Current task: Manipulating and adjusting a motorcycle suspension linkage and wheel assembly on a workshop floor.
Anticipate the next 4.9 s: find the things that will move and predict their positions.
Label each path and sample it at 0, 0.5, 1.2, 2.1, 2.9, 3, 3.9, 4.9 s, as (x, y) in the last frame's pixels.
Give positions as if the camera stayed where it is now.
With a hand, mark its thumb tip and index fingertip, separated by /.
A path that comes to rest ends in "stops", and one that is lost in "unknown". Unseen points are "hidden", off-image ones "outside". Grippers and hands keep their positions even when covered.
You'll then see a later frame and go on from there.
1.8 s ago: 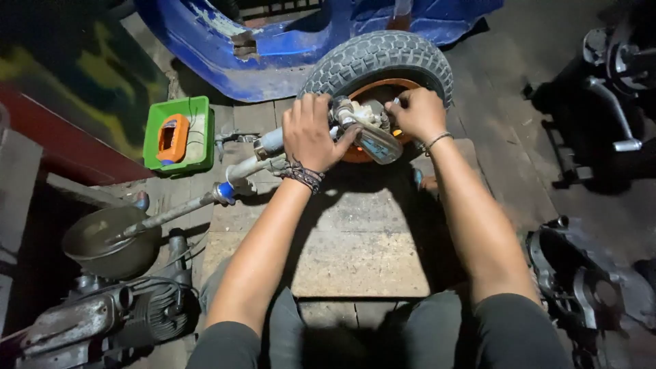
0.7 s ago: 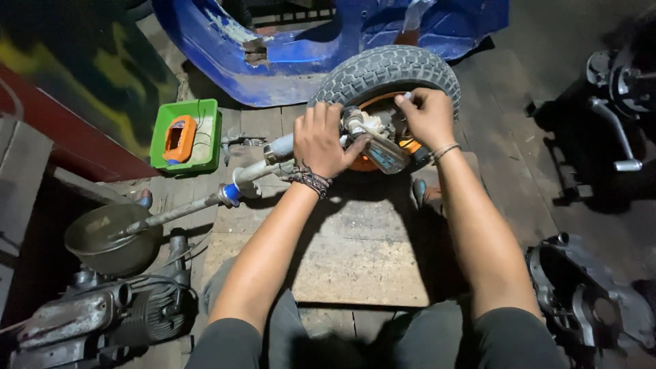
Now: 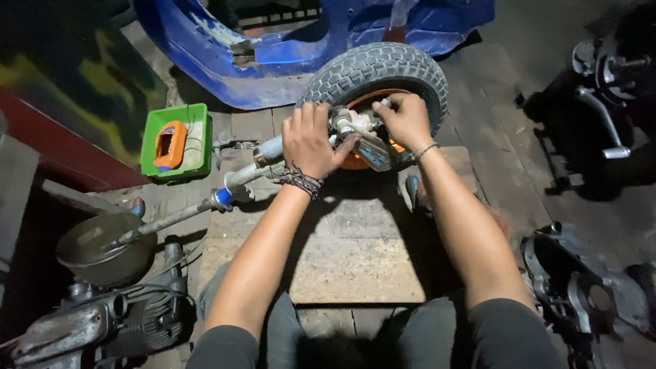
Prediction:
right hand: (377, 105)/(383, 113) (389, 112)/(395, 113) (389, 108)/(394, 110) (387, 110)/(394, 112) (385, 113)/(378, 112) (382, 113)/(380, 113) (379, 114)/(377, 117) (375, 110)/(379, 115)

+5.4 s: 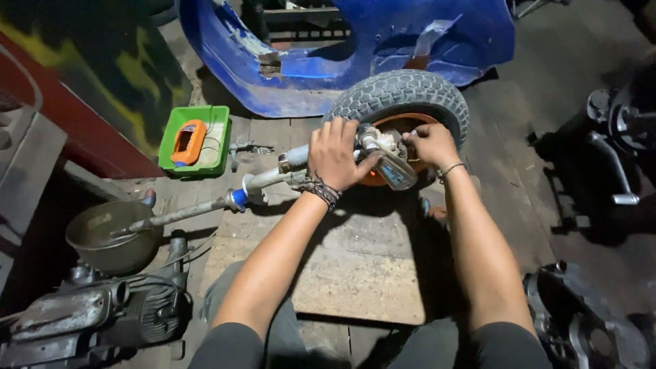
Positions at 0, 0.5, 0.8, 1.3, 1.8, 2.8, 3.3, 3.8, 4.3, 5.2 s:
small metal hand tool: (411, 135) (409, 127) (409, 118) (407, 125) (417, 131) (404, 134) (408, 132) (415, 133) (415, 134) (406, 130)
right hand: (407, 136)/(410, 140) (401, 130)/(407, 136) (401, 120)/(404, 128) (401, 128)/(404, 136) (404, 134)/(409, 139) (406, 129)/(403, 136) (403, 132)/(402, 138) (409, 134)/(409, 142) (409, 135)/(409, 143) (402, 133)/(402, 139)

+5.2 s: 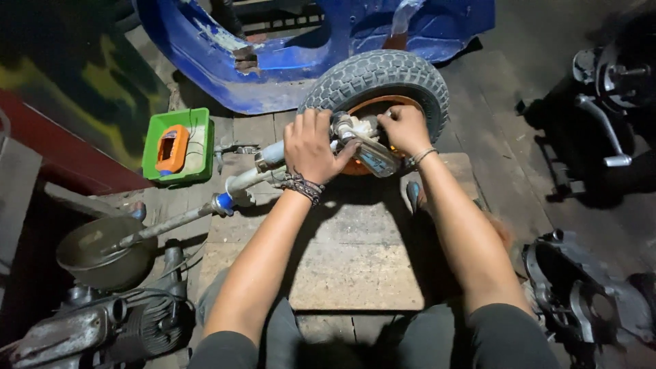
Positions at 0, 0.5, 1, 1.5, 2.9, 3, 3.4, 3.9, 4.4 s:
right hand: (382, 118)/(384, 124) (378, 111)/(382, 118) (386, 120)/(389, 127) (378, 115)/(380, 125) (383, 117)/(388, 122) (387, 118)/(391, 123) (385, 107)/(386, 113) (384, 117)/(384, 121) (368, 109)/(387, 130)

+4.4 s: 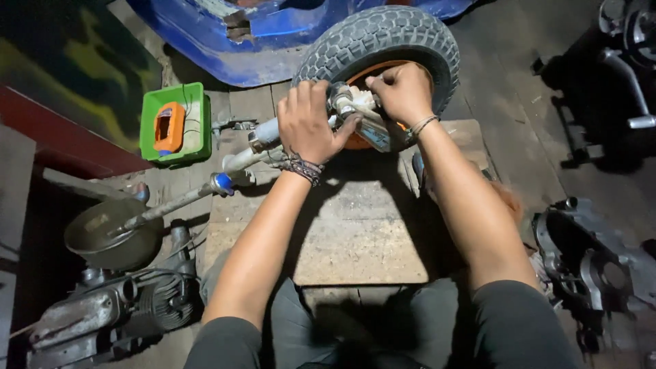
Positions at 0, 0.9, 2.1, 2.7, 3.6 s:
small metal hand tool: (378, 79) (405, 81) (422, 106) (415, 102) (491, 117)
left hand: (359, 113)/(326, 88) (358, 113)/(324, 90) (357, 114)/(324, 89) (356, 115)/(323, 90) (354, 99)/(311, 60)
right hand: (367, 77)/(389, 100) (392, 78)/(414, 99) (410, 104)/(433, 117) (415, 95)/(426, 113) (488, 108)/(498, 123)

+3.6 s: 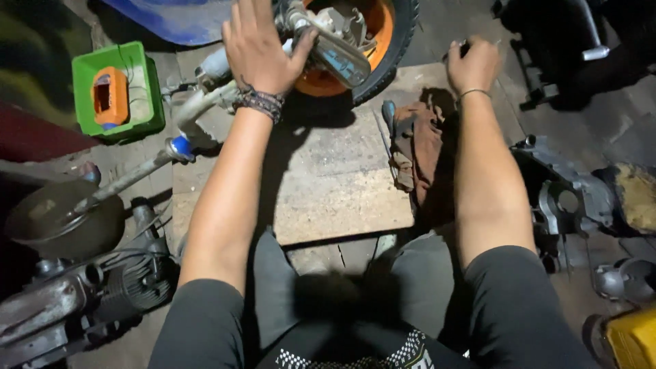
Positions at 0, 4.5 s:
rust-brown patterned rag: (418, 144) (358, 164)
right hand: (455, 41)/(465, 58) (397, 65)/(394, 55)

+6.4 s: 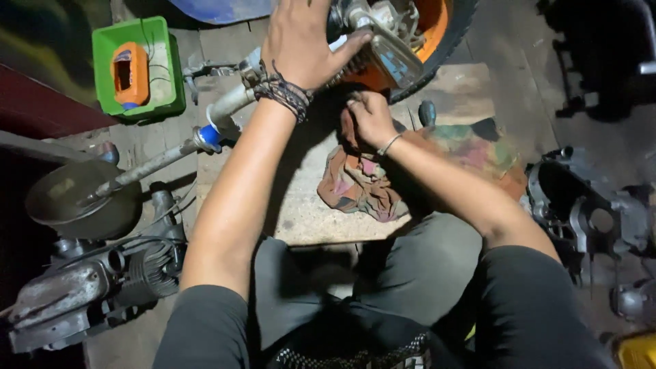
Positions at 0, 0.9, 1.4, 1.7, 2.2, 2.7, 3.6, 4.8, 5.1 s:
rust-brown patterned rag: (361, 176) (361, 172) (376, 165) (378, 160) (387, 152) (390, 149) (393, 146) (405, 137) (408, 143)
right hand: (352, 102)/(354, 111) (376, 96)/(378, 95) (416, 97)/(411, 88) (420, 95)/(415, 90) (453, 58)/(437, 24) (445, 57)/(439, 50) (416, 20)/(409, 8) (375, 3)/(389, 16) (429, 6)/outside

